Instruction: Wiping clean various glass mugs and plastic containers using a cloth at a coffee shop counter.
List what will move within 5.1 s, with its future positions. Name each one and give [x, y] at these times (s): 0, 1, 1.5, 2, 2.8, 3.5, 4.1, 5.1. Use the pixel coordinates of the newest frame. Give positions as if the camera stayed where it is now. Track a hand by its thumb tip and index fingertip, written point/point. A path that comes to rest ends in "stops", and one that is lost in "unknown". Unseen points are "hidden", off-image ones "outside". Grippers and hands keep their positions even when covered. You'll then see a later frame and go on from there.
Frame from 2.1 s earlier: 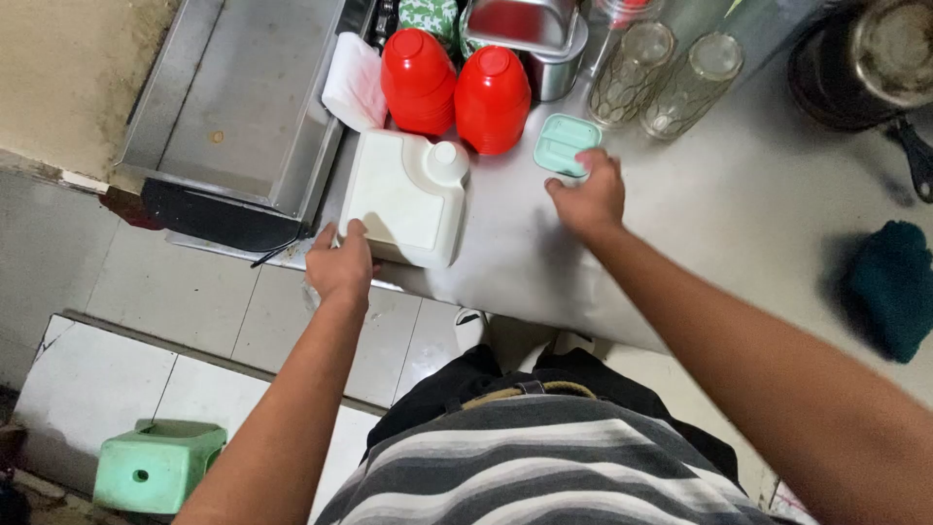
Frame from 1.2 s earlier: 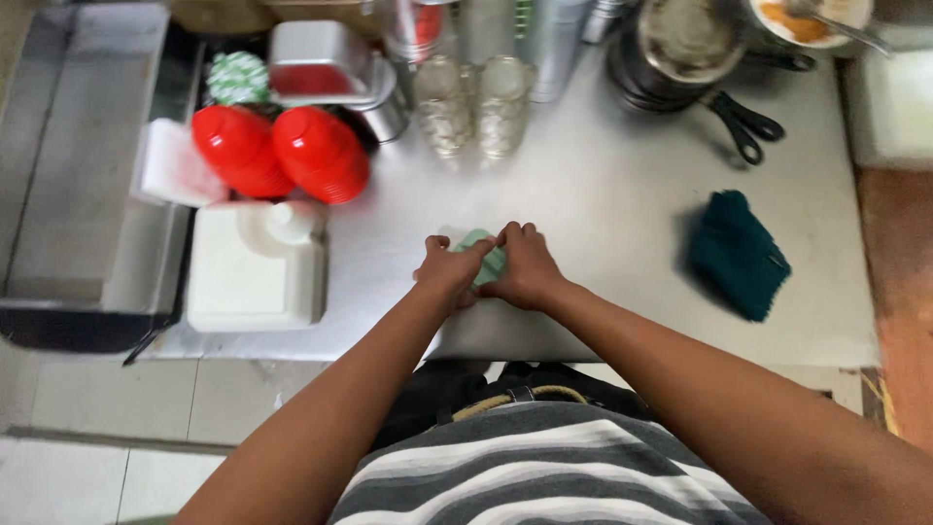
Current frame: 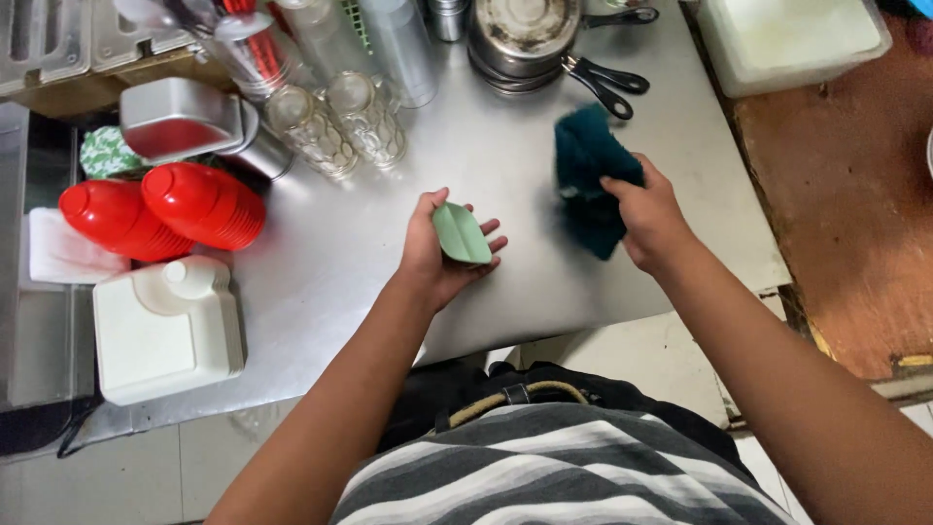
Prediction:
small mint-green plastic dish: [461, 233] [301, 270] [206, 292] [209, 285] [280, 285] [285, 320] [239, 312] [237, 302]
dark teal cloth: [593, 181] [283, 250] [263, 325] [284, 304] [245, 238] [281, 262] [235, 312] [253, 240]
left hand: [447, 192]/[479, 206] [191, 220]/[291, 221] [148, 257]/[245, 263] [156, 231]/[232, 250] [226, 232]/[266, 249] [201, 236]/[278, 235] [135, 232]/[258, 241] [126, 247]/[255, 231]
right hand: [606, 179]/[608, 150] [241, 294]/[220, 258] [201, 369]/[198, 362] [206, 308]/[203, 296] [226, 292]/[166, 249] [198, 297]/[223, 289] [148, 366]/[159, 336] [170, 277]/[202, 266]

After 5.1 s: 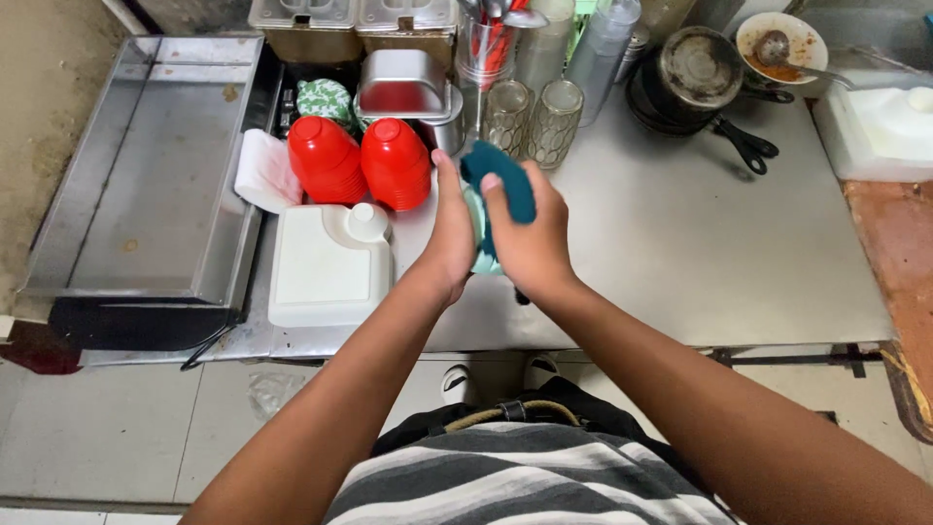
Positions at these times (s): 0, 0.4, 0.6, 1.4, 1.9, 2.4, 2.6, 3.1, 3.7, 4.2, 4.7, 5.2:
small mint-green plastic dish: [478, 230] [482, 231] [475, 228] [451, 216] [476, 220] [478, 211] [496, 197] [481, 188] [504, 207] [525, 224] [467, 203] [469, 194]
dark teal cloth: [501, 184] [511, 184] [486, 205] [485, 201] [513, 194] [531, 222] [546, 189] [538, 193] [534, 181] [542, 181] [544, 204] [537, 195]
left hand: [427, 159]/[498, 178] [436, 160]/[499, 165] [421, 161]/[460, 157] [433, 170]/[479, 180] [439, 181]/[493, 182] [446, 146]/[483, 166] [464, 126]/[505, 140] [433, 141]/[497, 150] [478, 146]/[525, 155] [499, 139]/[532, 148] [432, 184]/[463, 174] [437, 178]/[476, 164]
right hand: [484, 183]/[493, 185] [500, 177]/[510, 186] [472, 202]/[490, 189] [478, 205]/[494, 180] [500, 167]/[520, 157] [507, 196]/[495, 187] [525, 158]/[511, 152] [540, 202]/[528, 167] [534, 185]/[518, 148] [530, 151]/[528, 146] [535, 192]/[528, 172] [543, 205]/[533, 165]

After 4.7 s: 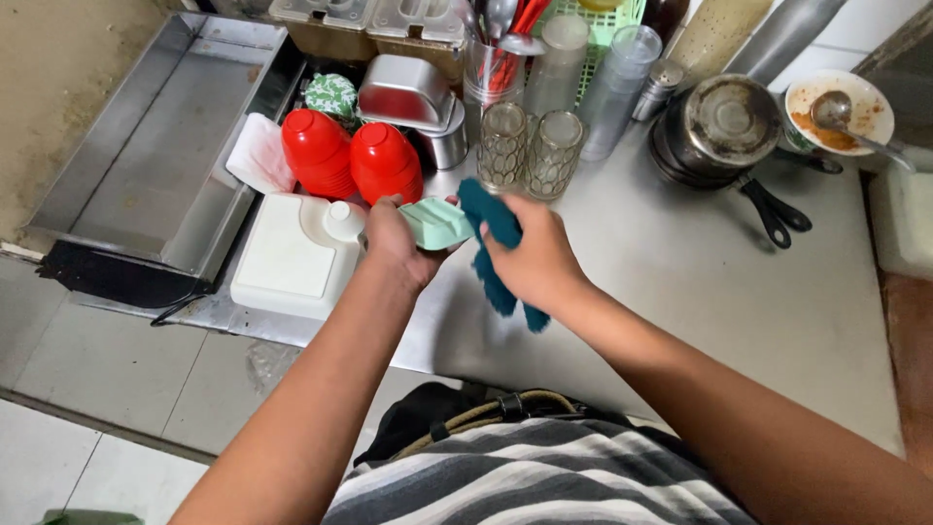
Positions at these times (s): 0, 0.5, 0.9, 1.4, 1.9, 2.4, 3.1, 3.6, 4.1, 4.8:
small mint-green plastic dish: [436, 223] [440, 215] [449, 222] [459, 232] [450, 246] [458, 242] [467, 237] [458, 241] [458, 247] [464, 253]
dark teal cloth: [494, 241] [475, 232] [458, 247] [508, 257] [475, 241] [477, 236] [488, 277] [483, 278] [489, 284] [491, 288]
left hand: [402, 199]/[436, 194] [410, 193]/[452, 185] [396, 186]/[462, 209] [425, 180]/[443, 225] [437, 182]/[494, 202] [437, 187]/[484, 191] [429, 204]/[469, 202] [422, 214]/[463, 209] [426, 217]/[461, 217] [432, 224]/[465, 223]
right hand: [485, 227]/[484, 206] [482, 244]/[473, 201] [463, 264]/[451, 215] [501, 231]/[498, 215] [482, 270]/[469, 210] [496, 258]/[470, 208] [504, 287]/[480, 272] [497, 295]/[479, 267] [498, 289]/[483, 276] [482, 272]/[472, 259]

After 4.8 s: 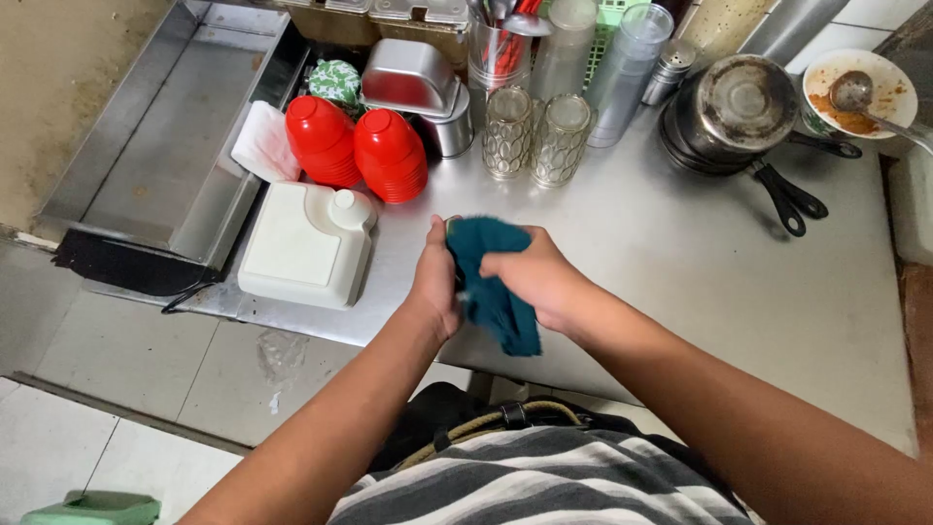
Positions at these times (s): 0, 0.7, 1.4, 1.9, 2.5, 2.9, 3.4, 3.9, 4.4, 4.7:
small mint-green plastic dish: [467, 245] [472, 251] [456, 249] [455, 245] [452, 199] [445, 181] [446, 181] [459, 185] stops
dark teal cloth: [493, 281] [502, 212] [482, 270] [515, 312] [479, 243] [471, 229] [537, 295] [567, 265] [648, 238] [621, 182]
patterned clear glass mug: [561, 140] [561, 140] [561, 140] [561, 140] [561, 140] [561, 140] [561, 140] [554, 141] [561, 184] [570, 226]
left hand: [435, 216]/[469, 215] [436, 212]/[481, 211] [430, 214]/[463, 212] [477, 242]/[435, 218] [439, 208]/[437, 182] [452, 201]/[451, 186] [464, 210]/[449, 182] [556, 159]/[562, 93] [588, 173]/[560, 145] [581, 159]/[593, 169]
right hand: [484, 265]/[474, 252] [500, 218]/[495, 187] [503, 272]/[485, 257] [505, 248]/[485, 278] [472, 207]/[471, 217] [464, 195]/[470, 188] [534, 235]/[534, 265] [571, 213]/[567, 234] [661, 198]/[647, 202] [615, 204]/[610, 153]

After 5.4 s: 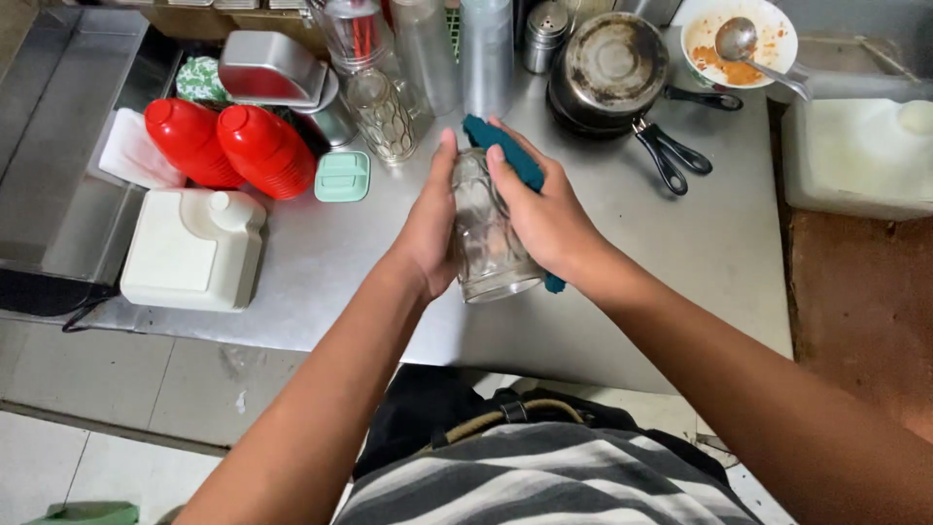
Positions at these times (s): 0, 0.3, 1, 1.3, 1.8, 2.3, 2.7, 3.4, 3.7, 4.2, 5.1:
dark teal cloth: [510, 160] [467, 202] [392, 202] [460, 178] [439, 213] [458, 281] [417, 204] [393, 229] [396, 163] [370, 233] [305, 141]
patterned clear glass mug: [491, 226] [460, 242] [400, 222] [427, 217] [418, 221] [455, 210] [426, 220] [384, 182] [395, 219] [352, 222] [309, 205]
left hand: [437, 127]/[503, 151] [384, 133]/[468, 157] [359, 119]/[416, 140] [379, 159]/[417, 171] [372, 164]/[409, 182] [399, 177]/[410, 214] [378, 161]/[384, 195] [329, 155]/[352, 192] [330, 177]/[354, 219] [273, 170]/[273, 223] [218, 137]/[295, 152]
right hand: [491, 155]/[485, 123] [455, 228]/[436, 176] [380, 231]/[377, 167] [440, 156]/[430, 163] [376, 245]/[421, 182] [440, 198]/[412, 209] [405, 241]/[397, 174] [403, 271]/[363, 212] [370, 166]/[392, 119] [332, 161]/[333, 166] [270, 133]/[288, 158]

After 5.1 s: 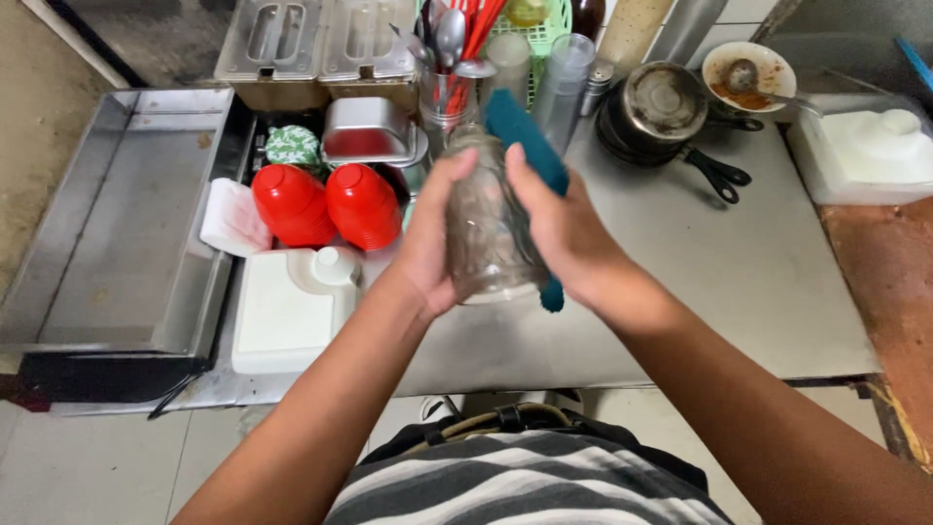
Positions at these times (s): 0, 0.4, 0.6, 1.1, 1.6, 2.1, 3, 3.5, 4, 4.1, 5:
dark teal cloth: [531, 157] [545, 168] [557, 239] [578, 207] [581, 249] [563, 226] [535, 193] [518, 186] [586, 211] [593, 193] [554, 210]
patterned clear glass mug: [488, 223] [497, 210] [492, 207] [532, 234] [497, 209] [500, 192] [474, 201] [504, 220] [498, 194] [508, 198] [508, 217]
left hand: [467, 159]/[504, 172] [467, 152]/[508, 164] [460, 140]/[499, 152] [519, 167]/[541, 187] [494, 147]/[516, 163] [531, 155]/[509, 144] [442, 146]/[481, 154] [471, 161]/[507, 171] [455, 151]/[501, 164] [473, 146]/[519, 170] [503, 167]/[526, 192]
right hand: [516, 150]/[494, 178] [533, 148]/[499, 166] [549, 204]/[520, 218] [567, 216]/[561, 170] [554, 226]/[551, 240] [554, 156]/[540, 183] [515, 205]/[506, 161] [506, 197]/[492, 151] [552, 162]/[547, 162] [568, 137]/[551, 143] [565, 149]/[546, 154]

